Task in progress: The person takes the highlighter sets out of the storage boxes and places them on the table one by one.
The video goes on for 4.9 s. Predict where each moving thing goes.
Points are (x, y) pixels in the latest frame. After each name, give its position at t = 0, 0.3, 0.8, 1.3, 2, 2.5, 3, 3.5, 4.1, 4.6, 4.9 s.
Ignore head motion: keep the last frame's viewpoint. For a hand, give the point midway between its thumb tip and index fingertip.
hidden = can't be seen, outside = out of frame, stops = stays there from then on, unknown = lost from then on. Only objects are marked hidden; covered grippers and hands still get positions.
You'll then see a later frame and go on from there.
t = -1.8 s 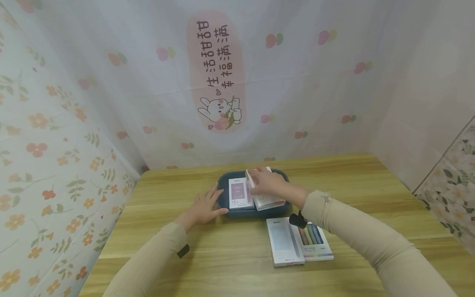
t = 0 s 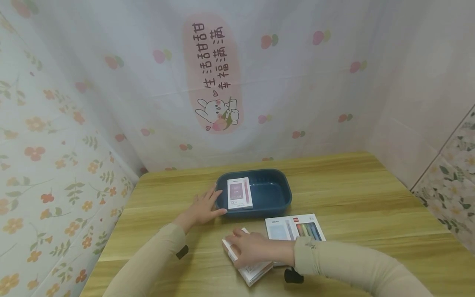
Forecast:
white highlighter box with orange label: (248, 257) (248, 254) (257, 250) (256, 248) (256, 246) stops
right hand: (233, 254) (236, 254) (242, 245) (252, 266) (256, 262) (255, 261) (255, 261) (294, 253) (315, 254) (311, 254) (307, 244)

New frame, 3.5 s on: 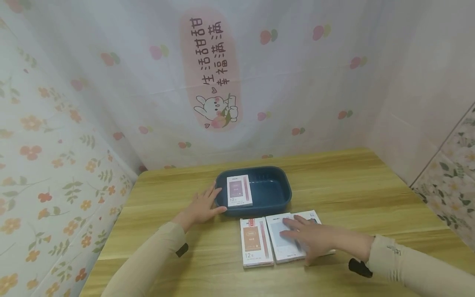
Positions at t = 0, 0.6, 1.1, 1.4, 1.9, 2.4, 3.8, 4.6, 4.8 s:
right hand: (294, 250) (315, 252) (311, 251) (307, 241) (297, 210) (285, 189) (274, 186) stops

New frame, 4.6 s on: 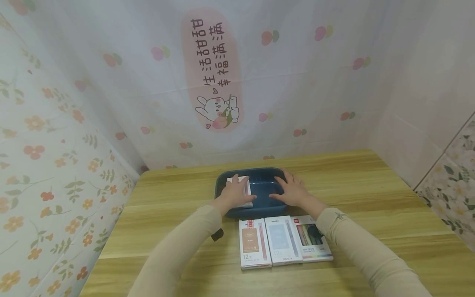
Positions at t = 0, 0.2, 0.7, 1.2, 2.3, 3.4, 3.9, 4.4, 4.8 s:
white highlighter box with purple label: (239, 191) (239, 191) (240, 192) (239, 192) (239, 192) (238, 189) (235, 187) (227, 189) (213, 191)
left hand: (254, 187) (255, 188) (254, 188) (255, 188) (253, 188) (253, 186) (250, 183) (241, 183) (227, 186)

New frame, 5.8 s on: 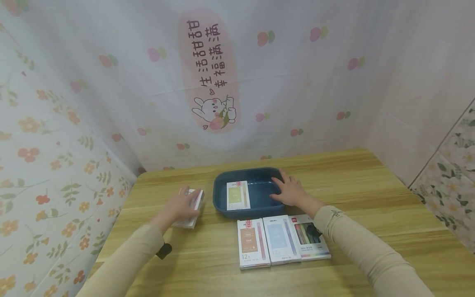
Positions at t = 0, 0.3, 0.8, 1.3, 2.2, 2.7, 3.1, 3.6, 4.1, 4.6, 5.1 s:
white highlighter box with purple label: (189, 209) (190, 218) (195, 224) (196, 227) (210, 240) (220, 245) (224, 245) stops
left hand: (201, 201) (204, 211) (208, 218) (211, 219) (221, 237) (230, 245) (232, 246) (232, 246) (232, 246) (235, 243) (242, 206)

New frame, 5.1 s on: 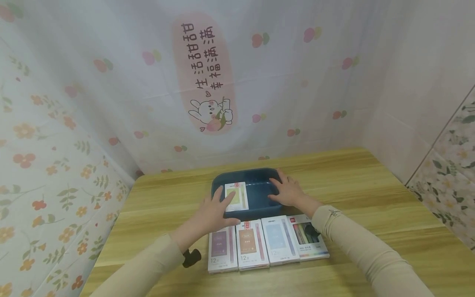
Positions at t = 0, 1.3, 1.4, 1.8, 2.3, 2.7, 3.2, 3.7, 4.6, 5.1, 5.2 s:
white highlighter box with yellow-green label: (236, 196) (236, 196) (236, 196) (236, 196) (236, 197) (236, 197) (237, 197) (236, 196) (234, 191) (231, 189) (230, 189)
left hand: (239, 207) (249, 194) (249, 195) (250, 195) (250, 195) (251, 195) (251, 194) (250, 193) (249, 188) (245, 184) (243, 184)

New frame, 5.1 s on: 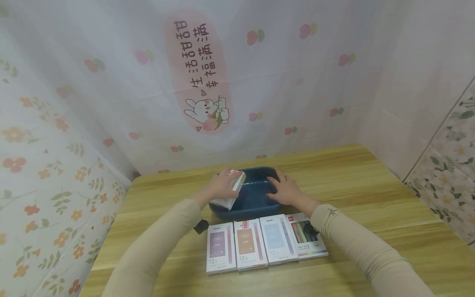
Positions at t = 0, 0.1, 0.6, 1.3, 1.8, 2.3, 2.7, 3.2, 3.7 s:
white highlighter box with yellow-green label: (228, 189) (227, 189) (219, 192) (195, 205) (183, 220) (182, 235) (183, 243) (185, 247) (190, 250)
left hand: (242, 184) (241, 183) (231, 187) (204, 202) (195, 214) (195, 229) (199, 236) (199, 240) (201, 243)

